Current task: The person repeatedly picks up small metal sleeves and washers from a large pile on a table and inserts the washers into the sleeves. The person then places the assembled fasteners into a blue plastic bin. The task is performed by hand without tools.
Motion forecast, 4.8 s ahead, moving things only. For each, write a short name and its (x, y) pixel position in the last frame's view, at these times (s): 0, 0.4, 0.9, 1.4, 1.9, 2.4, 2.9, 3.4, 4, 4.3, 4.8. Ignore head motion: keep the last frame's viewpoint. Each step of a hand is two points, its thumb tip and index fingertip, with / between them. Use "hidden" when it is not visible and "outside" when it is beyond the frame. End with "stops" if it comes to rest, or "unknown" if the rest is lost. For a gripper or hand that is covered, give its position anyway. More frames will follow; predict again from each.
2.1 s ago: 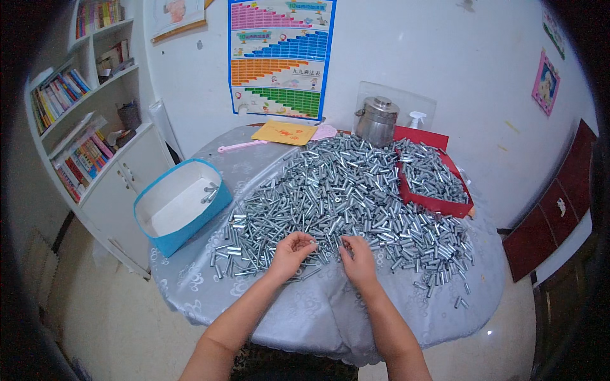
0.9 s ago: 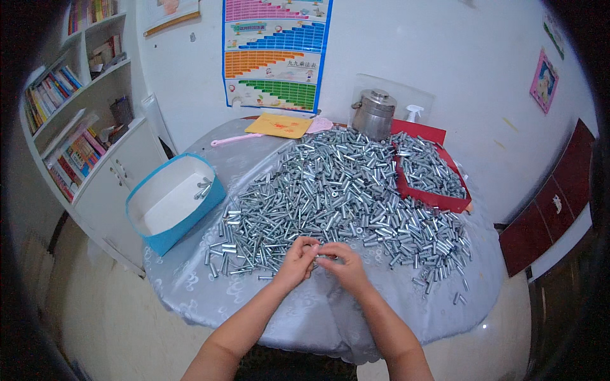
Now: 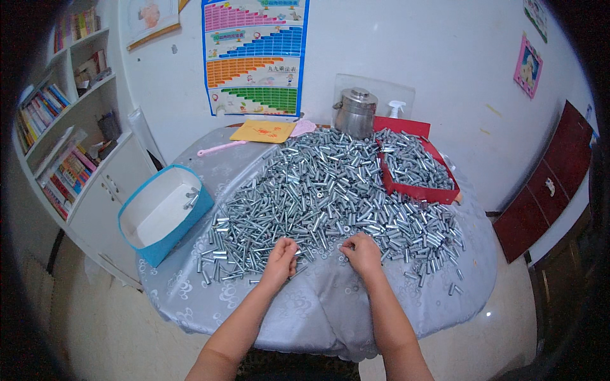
metal sleeve: (297, 252) (299, 255) (302, 257) (302, 257) (303, 257) (305, 255) (305, 242) (309, 246) (314, 252) (314, 252) (309, 247)
left hand: (295, 244)/(296, 248) (298, 246)/(297, 249) (300, 247)/(301, 253) (300, 246)/(302, 253) (299, 247)/(301, 253) (302, 247)/(303, 252) (296, 246)/(300, 245) (299, 248)/(303, 248) (304, 251)/(308, 252) (303, 252)/(308, 253) (299, 248)/(304, 249)
right hand: (343, 250)/(348, 246) (340, 249)/(344, 244) (315, 255)/(314, 251) (315, 253)/(313, 247) (316, 254)/(313, 249) (315, 256)/(313, 249) (336, 249)/(336, 245) (331, 257)/(338, 252) (331, 246)/(330, 243) (329, 247)/(326, 246) (321, 260)/(330, 256)

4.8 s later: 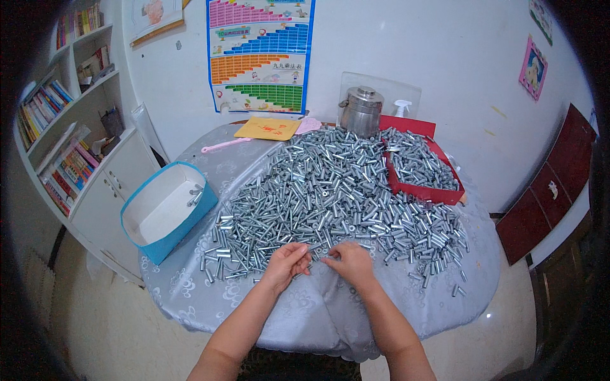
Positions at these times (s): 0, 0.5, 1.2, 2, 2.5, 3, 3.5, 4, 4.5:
metal sleeve: (314, 247) (313, 246) (317, 250) (295, 232) (193, 194) hidden hidden hidden hidden
small metal nut: hidden (334, 239) (330, 248) (301, 227) hidden hidden hidden hidden hidden
metal bolt: hidden hidden hidden hidden hidden hidden hidden (302, 244) (320, 245)
left hand: (304, 247)/(308, 248) (302, 246)/(307, 249) (307, 249)/(310, 252) (285, 235)/(288, 235) (186, 194)/(186, 195) (268, 240)/(266, 235) (293, 257)/(290, 251) (297, 247)/(294, 244) (313, 248)/(314, 248)
right hand: (326, 260)/(334, 256) (334, 245)/(334, 237) (336, 242)/(331, 251) (330, 244)/(321, 246) (336, 242)/(330, 242) (346, 241)/(344, 237) (344, 244)/(346, 232) (342, 238)/(346, 227) (340, 238)/(345, 226)

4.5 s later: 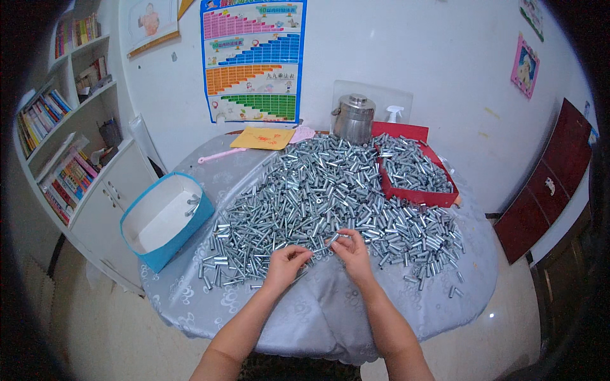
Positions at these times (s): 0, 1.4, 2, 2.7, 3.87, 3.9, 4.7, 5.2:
metal sleeve: (334, 239) (310, 250) (310, 250) (313, 254) (313, 256) (313, 256) (306, 247) (304, 248)
left hand: (309, 254)/(309, 254) (300, 253)/(304, 249) (299, 253)/(303, 249) (302, 255)/(307, 255) (302, 255)/(307, 256) (302, 256)/(307, 256) (293, 251)/(302, 252) (291, 249)/(298, 251)
right hand: (335, 244)/(339, 232) (329, 263)/(331, 257) (325, 270)/(326, 264) (328, 252)/(325, 249) (329, 253)/(329, 249) (329, 253)/(329, 249) (325, 263)/(322, 256) (326, 262)/(328, 255)

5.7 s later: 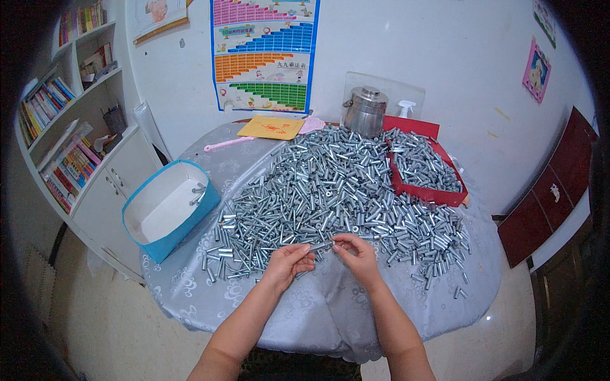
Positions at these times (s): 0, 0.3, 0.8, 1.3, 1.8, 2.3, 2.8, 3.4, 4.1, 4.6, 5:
metal sleeve: (317, 246) (321, 252) (316, 246) (313, 243) (279, 216) (196, 192) hidden hidden hidden hidden hidden
small metal nut: (334, 243) (333, 250) (328, 244) (320, 242) hidden hidden hidden hidden hidden hidden hidden
metal sleeve: hidden hidden hidden hidden hidden hidden hidden hidden (366, 240) (331, 251) (319, 254)
metal bolt: hidden hidden hidden hidden hidden hidden hidden hidden (310, 240) (319, 250) hidden
left hand: (306, 247)/(311, 249) (309, 251)/(313, 250) (305, 245)/(308, 246) (302, 243)/(305, 242) (271, 221)/(271, 218) (190, 198)/(190, 195) (268, 251)/(267, 245) (269, 248)/(265, 246) (311, 242)/(312, 241) (312, 250)/(315, 251) (314, 249)/(318, 248)
right hand: (336, 249)/(335, 239) (337, 250)/(336, 250) (341, 243)/(332, 246) (340, 244)/(330, 244) (345, 240)/(334, 248) (343, 241)/(335, 246) (366, 228)/(359, 226) (364, 238)/(362, 231) (364, 245)/(365, 239) (333, 256)/(332, 247) (326, 258)/(326, 247)

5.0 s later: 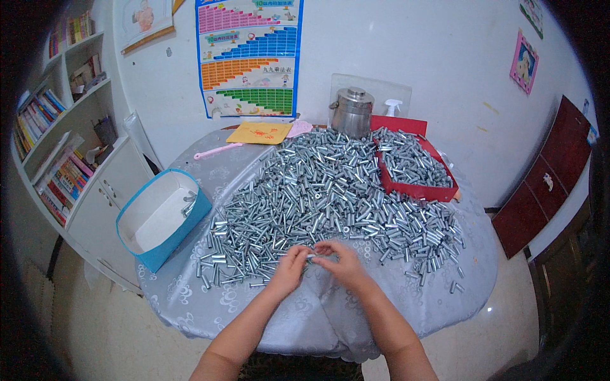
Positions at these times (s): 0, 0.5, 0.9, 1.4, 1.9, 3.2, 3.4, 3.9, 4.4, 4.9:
metal sleeve: (311, 256) (296, 248) (297, 248) (298, 249) (304, 254) (308, 250) (310, 253) (304, 247) stops
left hand: (306, 251)/(310, 250) (289, 242)/(298, 246) (289, 243)/(299, 247) (290, 244)/(300, 247) (297, 248)/(306, 253) (299, 249)/(304, 251) (301, 251)/(306, 254) (294, 246)/(299, 252) stops
right hand: (318, 259)/(317, 249) (323, 257)/(325, 251) (328, 261)/(329, 258) (326, 261)/(326, 255) (320, 254)/(318, 249) (327, 249)/(327, 247) (326, 250)/(324, 247) (321, 257)/(320, 252) (320, 264)/(323, 257) (325, 250)/(325, 240)

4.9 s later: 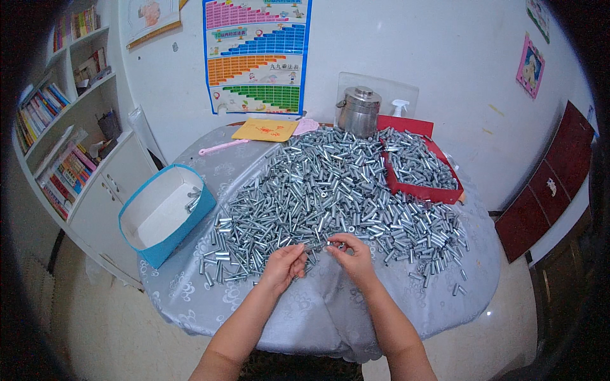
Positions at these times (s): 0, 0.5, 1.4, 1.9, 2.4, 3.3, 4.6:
metal sleeve: (311, 247) (314, 252) (308, 247) (306, 244) (222, 208) hidden hidden
small metal nut: (329, 243) (324, 251) (318, 246) (315, 243) hidden hidden hidden
left hand: (299, 246)/(306, 252) (304, 248)/(307, 257) (298, 243)/(303, 254) (297, 243)/(302, 253) (218, 207)/(218, 202) (278, 251)/(278, 245) (305, 249)/(303, 247)
right hand: (330, 250)/(331, 240) (327, 255)/(327, 247) (332, 246)/(325, 252) (329, 250)/(321, 254) (340, 243)/(334, 246) (367, 228)/(363, 225) (338, 253)/(335, 244)

